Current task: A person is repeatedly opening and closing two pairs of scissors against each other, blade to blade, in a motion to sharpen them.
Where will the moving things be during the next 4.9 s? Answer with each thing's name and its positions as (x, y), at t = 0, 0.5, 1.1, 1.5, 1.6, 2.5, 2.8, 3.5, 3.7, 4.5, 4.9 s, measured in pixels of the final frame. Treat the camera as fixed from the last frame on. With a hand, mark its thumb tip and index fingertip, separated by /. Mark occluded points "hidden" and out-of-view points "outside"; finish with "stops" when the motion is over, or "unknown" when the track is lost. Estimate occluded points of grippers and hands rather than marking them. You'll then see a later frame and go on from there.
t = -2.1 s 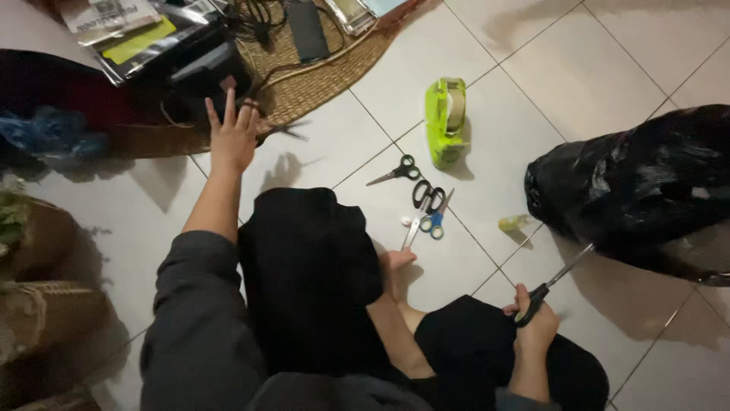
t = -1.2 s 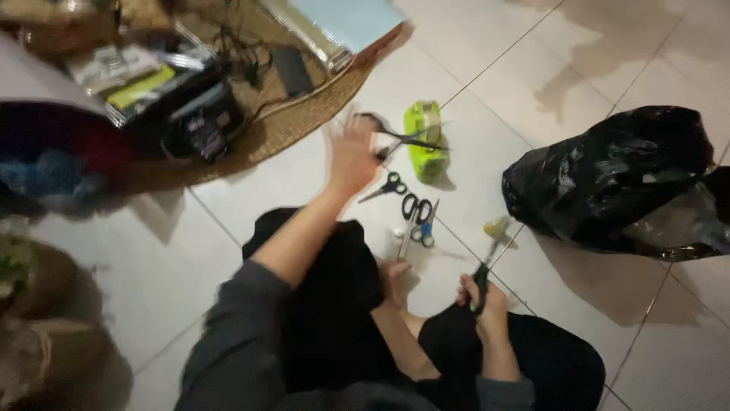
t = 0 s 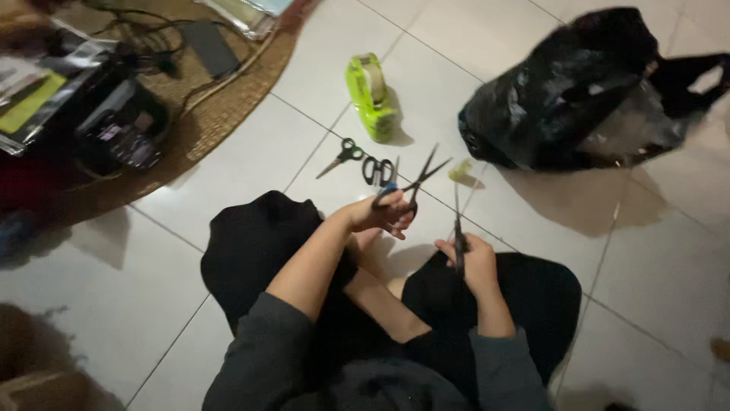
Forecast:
black-handled scissors: (413, 186) (414, 212) (411, 218) (415, 224) (409, 214) (413, 214) (408, 207) (413, 221) (410, 199) (406, 214) (409, 211)
black-handled scissors: (459, 226) (458, 225) (452, 255) (459, 238) (446, 253) (452, 230) (440, 238) (432, 228) (437, 228) (443, 236) (442, 225)
left hand: (407, 189)/(403, 215) (422, 228)/(401, 233) (417, 249)/(392, 236) (417, 246)/(394, 238) (414, 241)/(393, 236) (417, 235)/(393, 232) (413, 235)/(393, 233) (416, 241)/(398, 236) (420, 223)/(396, 219) (414, 242)/(394, 230) (406, 234)/(386, 228)
right hand: (437, 242)/(449, 248) (439, 236)/(451, 258) (435, 258)/(453, 273) (442, 259)/(454, 269) (446, 258)/(454, 269) (435, 253)/(445, 260) (429, 252)/(444, 262) (424, 252)/(436, 247) (422, 250)/(438, 248) (428, 247)/(442, 258) (426, 247)/(439, 258)

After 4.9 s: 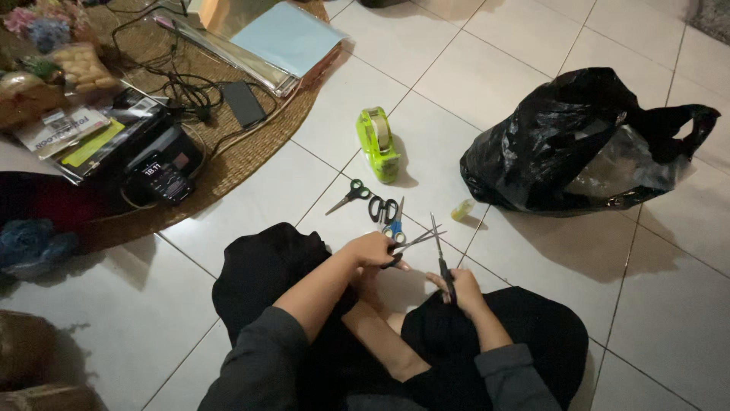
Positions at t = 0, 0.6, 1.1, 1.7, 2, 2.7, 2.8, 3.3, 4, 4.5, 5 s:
black-handled scissors: (408, 244) (400, 237) (403, 233) (409, 244) (398, 246) (402, 231) (399, 227) (397, 239) (399, 229) (396, 225) (404, 241)
black-handled scissors: (441, 260) (432, 273) (440, 258) (441, 260) (437, 264) (451, 257) (438, 259) (433, 261) (443, 255) (454, 251) (438, 252)
left hand: (405, 266)/(387, 260) (405, 261)/(386, 258) (410, 252)/(390, 251) (412, 261)/(392, 262) (397, 262)/(379, 260) (396, 252)/(382, 238) (402, 250)/(383, 239) (407, 258)/(386, 261) (408, 250)/(392, 252) (393, 243)/(386, 234) (412, 264)/(394, 246)
right hand: (426, 281)/(439, 293) (420, 285)/(437, 298) (426, 276)/(441, 291) (427, 278)/(444, 295) (419, 282)/(440, 293) (432, 273)/(442, 272) (424, 278)/(439, 274) (428, 277)/(440, 276) (434, 275)/(440, 278) (436, 264)/(453, 269) (427, 268)/(439, 268)

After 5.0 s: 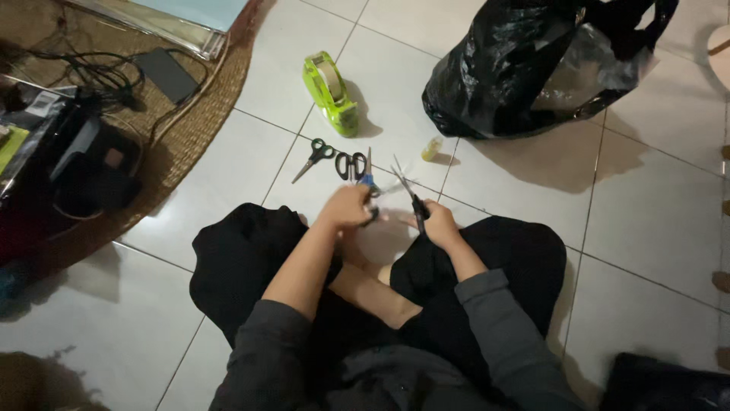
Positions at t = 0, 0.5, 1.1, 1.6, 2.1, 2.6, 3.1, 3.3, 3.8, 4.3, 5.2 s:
left hand: (389, 217)/(368, 202) (381, 209)/(369, 203) (382, 213)/(368, 220) (378, 219)/(365, 223) (388, 218)/(364, 224) (386, 218)/(366, 223) (389, 206)/(367, 210) (390, 206)/(367, 211) (383, 211)/(359, 214) stops
right hand: (405, 217)/(418, 214) (418, 221)/(413, 217) (395, 221)/(424, 226) (409, 225)/(420, 228) (409, 229)/(422, 230) (419, 209)/(424, 213) (400, 226)/(421, 219) (403, 218)/(424, 215) (403, 227)/(421, 223) (403, 225)/(420, 224) (398, 228)/(422, 227)

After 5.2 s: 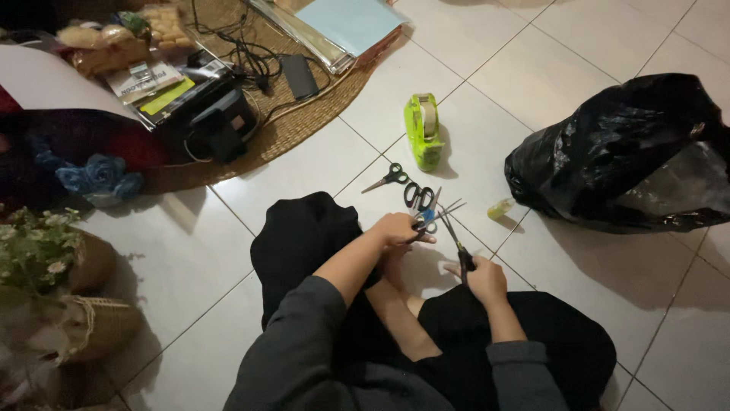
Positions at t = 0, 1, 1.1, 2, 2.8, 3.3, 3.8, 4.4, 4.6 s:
black-handled scissors: (429, 221) (439, 242) (437, 220) (424, 213) (433, 229) (433, 229) (434, 230) (435, 230) (435, 222)
black-handled scissors: (460, 248) (475, 242) (480, 243) (468, 245) (457, 260) (459, 261) (459, 263) (463, 257) (488, 243)
left hand: (437, 244)/(413, 241) (431, 259)/(436, 246) (436, 244)/(427, 232) (431, 224)/(429, 229) (426, 248)/(416, 241) (425, 252)/(416, 245) (429, 251)/(416, 245) (434, 251)/(420, 243) (434, 241)/(432, 233)
right hand: (445, 267)/(467, 276) (458, 263)/(464, 270) (457, 254)/(468, 269) (453, 263)/(469, 262) (458, 274)/(459, 280) (459, 272)/(460, 278) (451, 271)/(461, 279) (445, 263)/(463, 280) (466, 250)/(476, 266)

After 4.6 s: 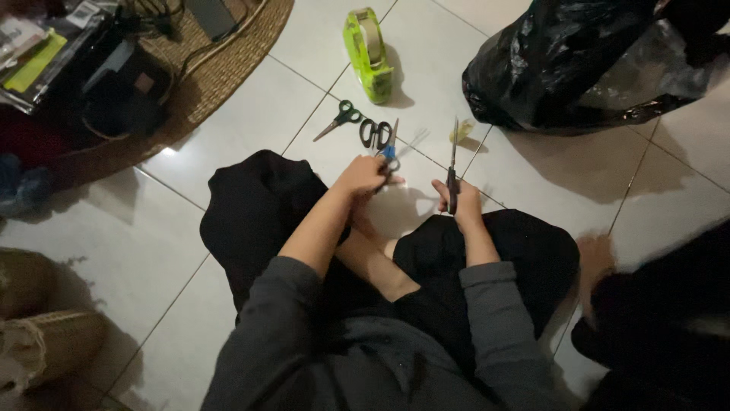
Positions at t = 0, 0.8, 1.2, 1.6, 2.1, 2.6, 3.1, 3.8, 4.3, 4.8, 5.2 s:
black-handled scissors: (452, 170) (424, 181) (424, 182) (428, 174) (435, 171) (427, 176) (428, 177) (440, 175) (437, 176) (439, 184) (441, 177)
left hand: (395, 180)/(393, 171) (398, 186)/(378, 180) (389, 184)/(376, 177) (385, 183)/(375, 174) (390, 182)/(380, 175) (406, 180)/(394, 172) (402, 185)/(389, 176) (394, 185)/(380, 190) (409, 184)/(385, 186) (409, 167)/(387, 173) (409, 200)/(393, 186)
right hand: (430, 182)/(442, 197) (414, 202)/(434, 206) (421, 202)/(434, 201) (418, 198)/(436, 200) (425, 196)/(440, 197) (413, 197)/(439, 200) (413, 197)/(440, 202) (421, 196)/(442, 202) stops

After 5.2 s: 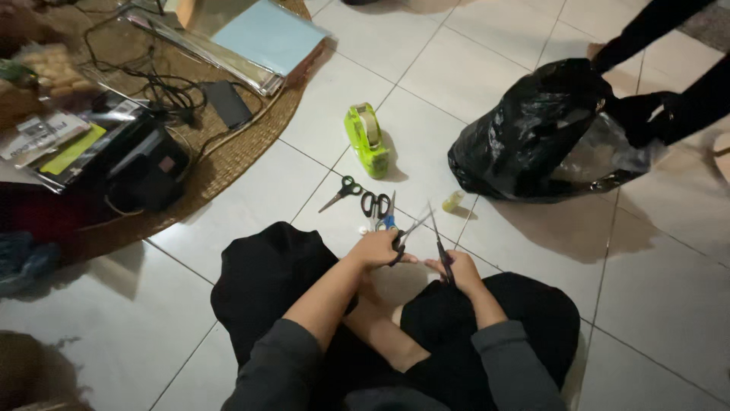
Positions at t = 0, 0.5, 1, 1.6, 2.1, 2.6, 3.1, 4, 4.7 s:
black-handled scissors: (406, 233) (406, 227) (405, 240) (397, 233) (395, 231) (394, 234) (393, 231) (397, 248) (389, 214)
black-handled scissors: (439, 244) (445, 238) (438, 247) (427, 254) (427, 256) (425, 256) (424, 258) (441, 244) (435, 244)
left hand: (412, 266)/(396, 253) (408, 251)/(387, 235) (407, 264)/(389, 248) (404, 258)/(384, 250) (400, 252)/(383, 249) (403, 255)/(380, 251) (398, 253)/(381, 253) (398, 258)/(378, 256) (381, 234)/(371, 215)

